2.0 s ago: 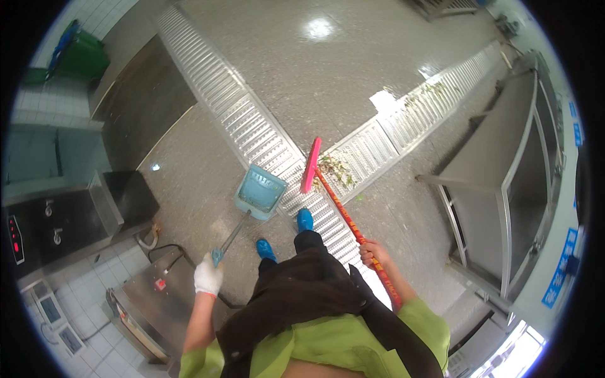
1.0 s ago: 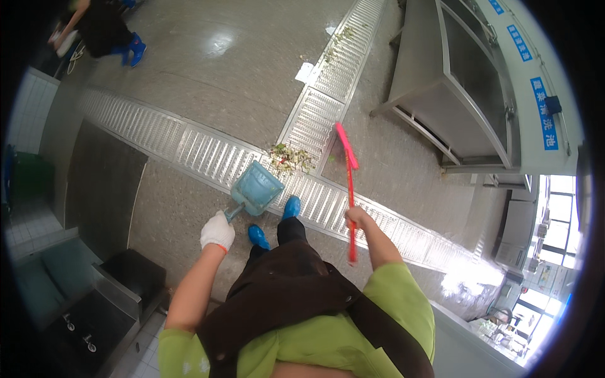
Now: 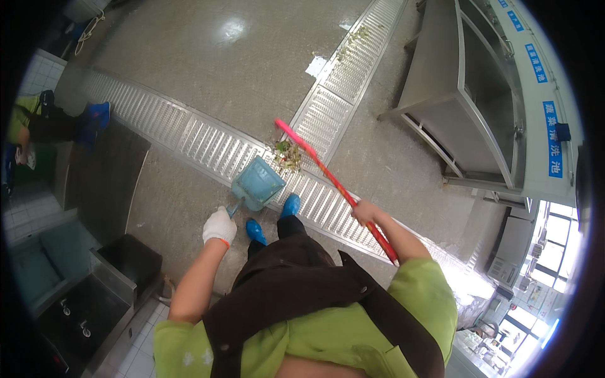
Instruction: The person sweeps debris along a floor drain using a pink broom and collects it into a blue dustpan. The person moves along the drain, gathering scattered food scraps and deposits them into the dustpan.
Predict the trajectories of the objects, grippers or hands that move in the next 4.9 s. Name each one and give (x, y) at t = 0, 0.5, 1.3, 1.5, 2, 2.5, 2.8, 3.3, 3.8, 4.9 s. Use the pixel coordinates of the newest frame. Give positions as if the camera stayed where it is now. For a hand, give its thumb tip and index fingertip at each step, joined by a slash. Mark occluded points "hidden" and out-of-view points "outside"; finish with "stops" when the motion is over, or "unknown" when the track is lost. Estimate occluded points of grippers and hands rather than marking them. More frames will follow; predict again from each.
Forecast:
pink broom with red handle: (326, 172) (315, 177) (312, 182) (292, 204) (291, 211) (298, 226) (345, 191) (317, 197) (296, 204) (277, 231)
blue long-handled dustpan: (257, 184) (254, 186) (252, 187) (251, 190) (248, 193) (248, 203) (249, 203) (243, 211) (241, 212) (222, 228)
pile of vegetable scraps: (286, 155) (281, 167) (268, 167) (258, 179) (246, 191) (243, 201) (247, 201) (241, 210) (239, 211) (221, 226)
left hand: (229, 220)/(222, 217) (230, 219)/(223, 216) (233, 213)/(227, 210) (232, 213)/(227, 209) (231, 212)/(227, 207) (234, 213)/(230, 210) (211, 249)/(205, 244) (208, 252)/(201, 249) (206, 245)/(200, 242) (201, 242)/(201, 239)
right hand: (352, 214)/(355, 218) (374, 222)/(375, 219) (321, 231)/(322, 232) (321, 249)/(321, 249) (323, 254)/(324, 256) (323, 266)/(328, 267) (346, 229)/(350, 230) (330, 231)/(335, 234) (332, 255)/(334, 255) (301, 273)/(303, 275)

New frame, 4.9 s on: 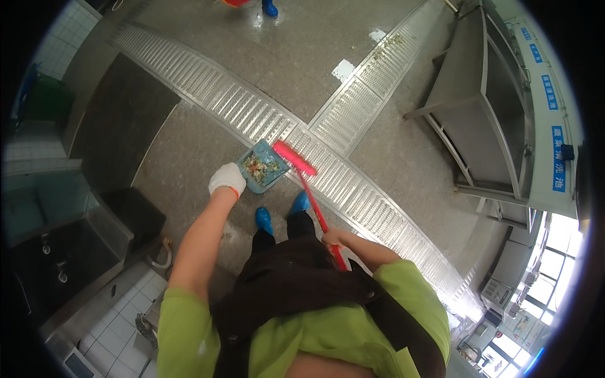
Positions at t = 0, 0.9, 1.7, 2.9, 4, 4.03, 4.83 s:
pink broom with red handle: (308, 191) (332, 195) (337, 198) (311, 197) (371, 200) (372, 198) (413, 145)
blue long-handled dustpan: (261, 168) (255, 181) (248, 190) (247, 190) (272, 163) (273, 157) (327, 67)
pile of vegetable scraps: (259, 168) (254, 180) (246, 189) hidden (267, 163) (267, 157) (323, 71)
left hand: (235, 179)/(234, 177) (222, 199)/(220, 195) (219, 214)/(219, 216) (237, 195)/(235, 198) (224, 189)/(223, 190) (226, 186)/(224, 186) (279, 86)/(277, 86)
right hand: (326, 239)/(328, 241) (358, 238)/(358, 239) (350, 233)/(350, 234) (353, 239)/(359, 239) (362, 221)/(361, 227) (363, 220)/(361, 227) (408, 153)/(409, 158)

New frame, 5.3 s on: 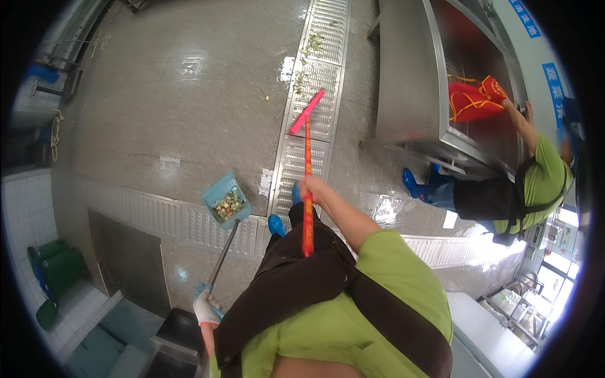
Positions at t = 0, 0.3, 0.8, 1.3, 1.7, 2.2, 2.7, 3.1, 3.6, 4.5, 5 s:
pink broom with red handle: (308, 156) (299, 182) (309, 129) (281, 89) (250, 81) (305, 56) (340, 18) (347, 42) (338, 62) (362, 82) (333, 59)
blue long-handled dustpan: (227, 202) (225, 203) (218, 191) (201, 135) (213, 107) (243, 73) (263, 61) (265, 58) (265, 59) (259, 62) (256, 62)
pile of vegetable scraps: (228, 205) (226, 207) (219, 194) (203, 137) (212, 109) (241, 74) (262, 62) (264, 58) (264, 60) (257, 63) (255, 63)
left hand: (206, 289)/(207, 292) (206, 283)/(207, 285) (200, 264)/(201, 265) (180, 216)/(180, 217) (177, 172)/(179, 173) (200, 121)/(199, 123) (215, 92)/(213, 95) (215, 87)/(213, 88) stops
right hand: (299, 182)/(304, 184) (324, 205)/(325, 208) (327, 154)/(331, 156) (294, 105)/(297, 104) (262, 94)/(265, 93) (322, 74)/(324, 74) (335, 34)/(333, 34) (385, 75)/(384, 76) (369, 97)/(366, 100) (359, 112)/(361, 112) (334, 83)/(341, 84)

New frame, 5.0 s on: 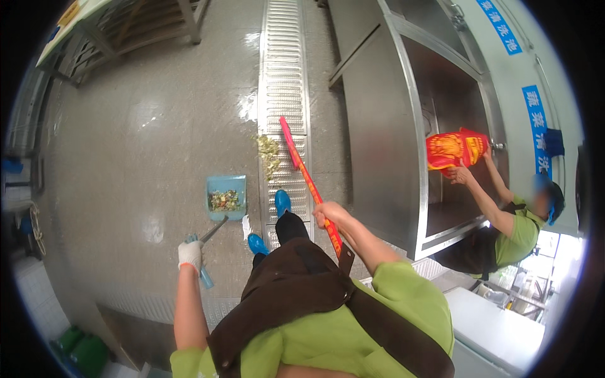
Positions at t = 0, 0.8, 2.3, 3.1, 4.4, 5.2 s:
pink broom with red handle: (307, 178) (326, 194) (264, 205) (297, 195) (279, 177) (287, 246)
blue long-handled dustpan: (226, 198) (244, 193) (232, 196) (236, 194) (236, 217) (238, 253)
pile of vegetable scraps: (225, 200) (242, 195) (230, 198) (233, 195) (235, 218) (237, 254)
left hand: (201, 244)/(199, 246) (200, 253)/(197, 249) (220, 218)/(217, 220) (217, 216)/(214, 219) (229, 292)/(227, 293) (229, 269)/(223, 266)
right hand: (313, 211)/(321, 213) (344, 236)/(345, 240) (262, 230)/(270, 231) (337, 240)/(341, 240) (324, 211)/(326, 209) (337, 275)/(338, 276)

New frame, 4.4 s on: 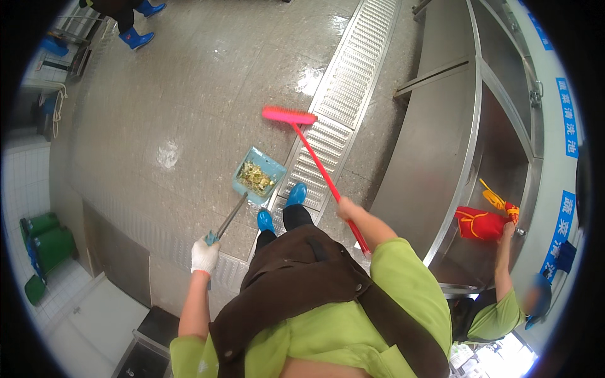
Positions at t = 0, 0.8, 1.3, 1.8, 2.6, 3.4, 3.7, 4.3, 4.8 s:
pink broom with red handle: (314, 159) (291, 226) (288, 237) (322, 226) (283, 243) (385, 160) (385, 113) (385, 66) (382, 45)
blue long-handled dustpan: (257, 176) (243, 211) (244, 213) (244, 220) (242, 222) (257, 182) (257, 142) (301, 45) (336, 19)
pile of vegetable scraps: (255, 177) (241, 211) (242, 212) (242, 221) (239, 222) (257, 184) (257, 145) (301, 45) (334, 19)
left hand: (215, 244)/(212, 244) (227, 222)/(222, 217) (223, 219)/(218, 213) (215, 246)/(212, 242) (231, 228)/(227, 225) (213, 230)/(214, 234) (214, 209)/(214, 208) (248, 85)/(246, 84) (294, 36)/(292, 37)
right hand: (340, 210)/(343, 209) (323, 275)/(323, 277) (316, 280)/(318, 283) (330, 272)/(332, 275) (330, 269)/(332, 273) (357, 151)/(359, 150) (379, 127)/(383, 130) (385, 93)/(386, 94) (377, 70)/(380, 71)

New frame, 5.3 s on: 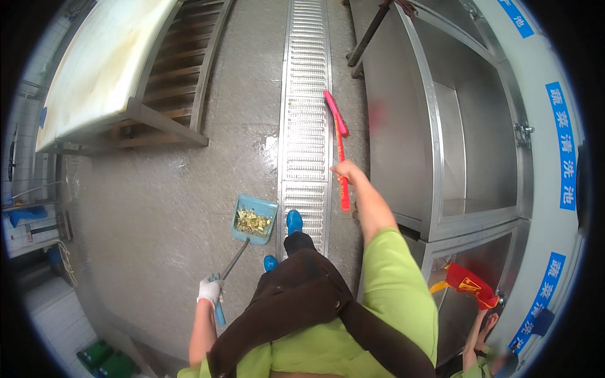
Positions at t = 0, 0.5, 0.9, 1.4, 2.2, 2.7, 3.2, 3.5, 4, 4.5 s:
pink broom with red handle: (340, 146) (326, 151) (298, 161) (318, 208) (286, 230) (288, 228) (313, 213) (325, 219) (308, 261) (357, 199)
blue long-handled dustpan: (253, 221) (249, 216) (246, 217) (239, 239) (238, 241) (240, 240) (240, 252) (240, 261) (252, 257) (242, 211)
pile of vegetable scraps: (252, 222) (248, 218) (245, 219) (238, 240) (237, 242) (239, 242) (239, 253) (240, 261) (252, 258) (242, 212)
left hand: (221, 282)/(220, 281) (219, 280)/(217, 274) (217, 278)/(217, 277) (223, 282)/(223, 282) (230, 264)/(229, 264) (233, 263)/(232, 263) (226, 295)/(227, 292) (232, 295)/(234, 293) (220, 290)/(224, 293) (207, 263)/(205, 263)
right hand: (331, 169)/(333, 172) (375, 194)/(375, 198) (321, 216)/(324, 213) (351, 259)/(351, 262) (315, 269)/(316, 271) (311, 271)/(313, 270) (354, 241)/(361, 242) (328, 248)/(333, 248) (345, 289)/(348, 289) (347, 212)/(353, 218)

